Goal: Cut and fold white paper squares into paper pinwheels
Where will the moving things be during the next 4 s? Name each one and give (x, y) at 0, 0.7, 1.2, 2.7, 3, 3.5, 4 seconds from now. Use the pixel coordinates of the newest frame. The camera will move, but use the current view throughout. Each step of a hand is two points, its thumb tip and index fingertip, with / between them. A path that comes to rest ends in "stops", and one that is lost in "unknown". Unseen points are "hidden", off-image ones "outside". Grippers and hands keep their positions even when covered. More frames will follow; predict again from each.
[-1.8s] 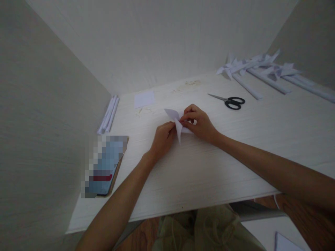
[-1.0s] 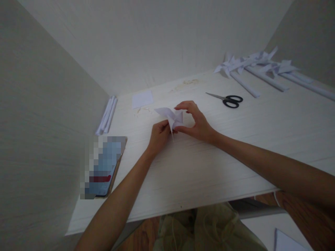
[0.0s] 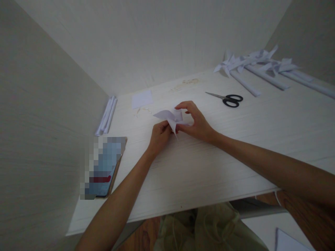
right hand: (176, 127)/(176, 111) (176, 130)/(177, 103) (175, 134)/(175, 104) (175, 132)/(175, 104) (176, 128)/(175, 105) stops

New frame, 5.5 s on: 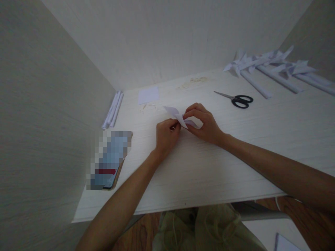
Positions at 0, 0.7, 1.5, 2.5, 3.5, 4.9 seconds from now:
white paper pinwheel head: (181, 119) (180, 116) (174, 114) (166, 115) (162, 110) (185, 121)
left hand: (180, 123)/(183, 128) (178, 124)/(182, 131) (174, 120)/(178, 123) (168, 119)/(168, 120) (164, 115)/(168, 115) (183, 126)/(181, 127)
right hand: (184, 124)/(185, 122) (184, 126)/(189, 107) (188, 118)/(192, 105) (199, 101)/(200, 99) (200, 102)/(201, 102) (189, 124)/(186, 121)

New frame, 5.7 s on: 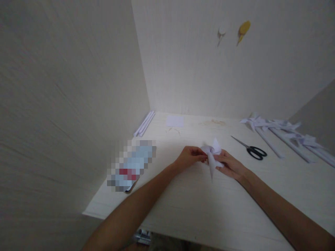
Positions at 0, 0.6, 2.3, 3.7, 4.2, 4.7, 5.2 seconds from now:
white paper pinwheel head: (212, 155) (216, 152) (216, 153) (220, 144) (219, 144) (220, 144) (222, 143)
rolled white paper stick: hidden hidden (172, 122) (194, 175) (195, 175) (195, 174) (191, 170)
left hand: (210, 159)/(205, 158) (195, 144)/(195, 143) (175, 115)/(172, 107) (212, 150)/(216, 147) (213, 150)/(214, 143) (209, 148)/(213, 144) (204, 145)/(211, 143)
right hand: (212, 158)/(208, 157) (214, 154)/(211, 154) (215, 151)/(212, 150) (220, 143)/(218, 143) (220, 143)/(218, 145) (220, 143)/(218, 143) (221, 143)/(221, 141)

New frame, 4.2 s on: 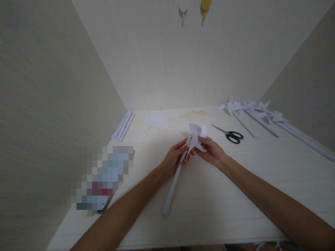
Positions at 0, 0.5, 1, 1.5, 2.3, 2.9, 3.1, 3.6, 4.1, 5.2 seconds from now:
white paper pinwheel head: (196, 138) (198, 138) (201, 136) (199, 137) (198, 137) (205, 132) (202, 133) stops
rolled white paper stick: (176, 176) (176, 175) (171, 171) (125, 128) hidden hidden hidden hidden hidden hidden
rolled white paper stick: hidden hidden hidden hidden (122, 121) (179, 160) (182, 167) (180, 167) (181, 167) (183, 169)
left hand: (191, 146)/(193, 138) (188, 144)/(192, 138) (182, 142)/(189, 139) (123, 120)/(126, 117) (132, 119)/(133, 120) (187, 139)/(190, 139) (189, 145)/(193, 142) (189, 145)/(192, 141) (189, 145)/(192, 139) (193, 147)/(195, 141)
right hand: (197, 138)/(196, 139) (197, 137)/(196, 137) (199, 136)/(200, 134) (198, 137)/(199, 135) (197, 137)/(198, 135) (203, 133)/(203, 132) (202, 134)/(201, 133) stops

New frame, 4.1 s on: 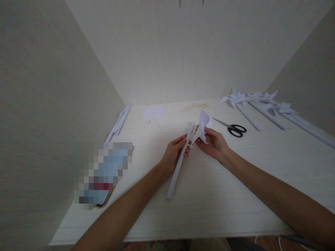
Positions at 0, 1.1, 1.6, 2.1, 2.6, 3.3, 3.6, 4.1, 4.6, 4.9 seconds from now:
white paper pinwheel head: (203, 127) (200, 127) (200, 126) (200, 126) (189, 120) (165, 115) (172, 112) (171, 113) (159, 114) (154, 111)
rolled white paper stick: (180, 162) (181, 163) (182, 163) (188, 165) (182, 161) (179, 151) (181, 151) (171, 156) (154, 154) (143, 154)
left hand: (189, 140)/(191, 134) (192, 142)/(195, 136) (193, 142)/(196, 138) (196, 147)/(197, 150) (189, 140)/(191, 137) (177, 132)/(177, 128) (184, 136)/(184, 131) (186, 138)/(186, 134) (183, 136)/(180, 134) (183, 135)/(180, 132)
right hand: (202, 128)/(201, 127) (200, 128)/(199, 127) (200, 127)/(198, 127) (201, 126)/(200, 125) (217, 117)/(201, 124) (182, 151)/(190, 150) (183, 150)/(192, 148) (185, 149)/(192, 149) (181, 149)/(187, 144) (181, 146)/(184, 141)

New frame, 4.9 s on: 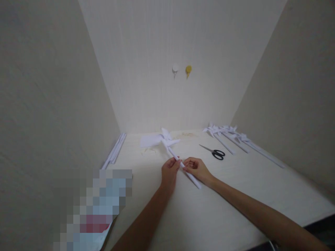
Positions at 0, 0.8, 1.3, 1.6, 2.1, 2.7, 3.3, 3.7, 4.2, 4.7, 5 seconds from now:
white paper pinwheel head: (165, 141) (233, 134) (234, 138) (235, 139) (234, 138) (231, 139) stops
rolled white paper stick: (183, 166) (250, 150) (250, 158) (251, 157) (250, 155) (245, 153) stops
left hand: (183, 160)/(180, 158) (179, 159)/(179, 159) (180, 161)/(180, 160) (180, 161)/(180, 160) (181, 162)/(180, 160) (183, 167)/(183, 164) (183, 171)/(184, 167) (187, 172)/(187, 167) (157, 140)/(158, 138) (152, 147)/(153, 147) (152, 148)/(153, 147)
right hand: (182, 170)/(183, 166) (247, 149)/(248, 149) (247, 155)/(247, 155) (247, 155)/(247, 155) (247, 155)/(247, 156) (222, 148)/(220, 147) (168, 145)/(165, 145) (166, 140)/(165, 140) (165, 141)/(163, 140) (166, 142)/(161, 141) (164, 147)/(159, 147)

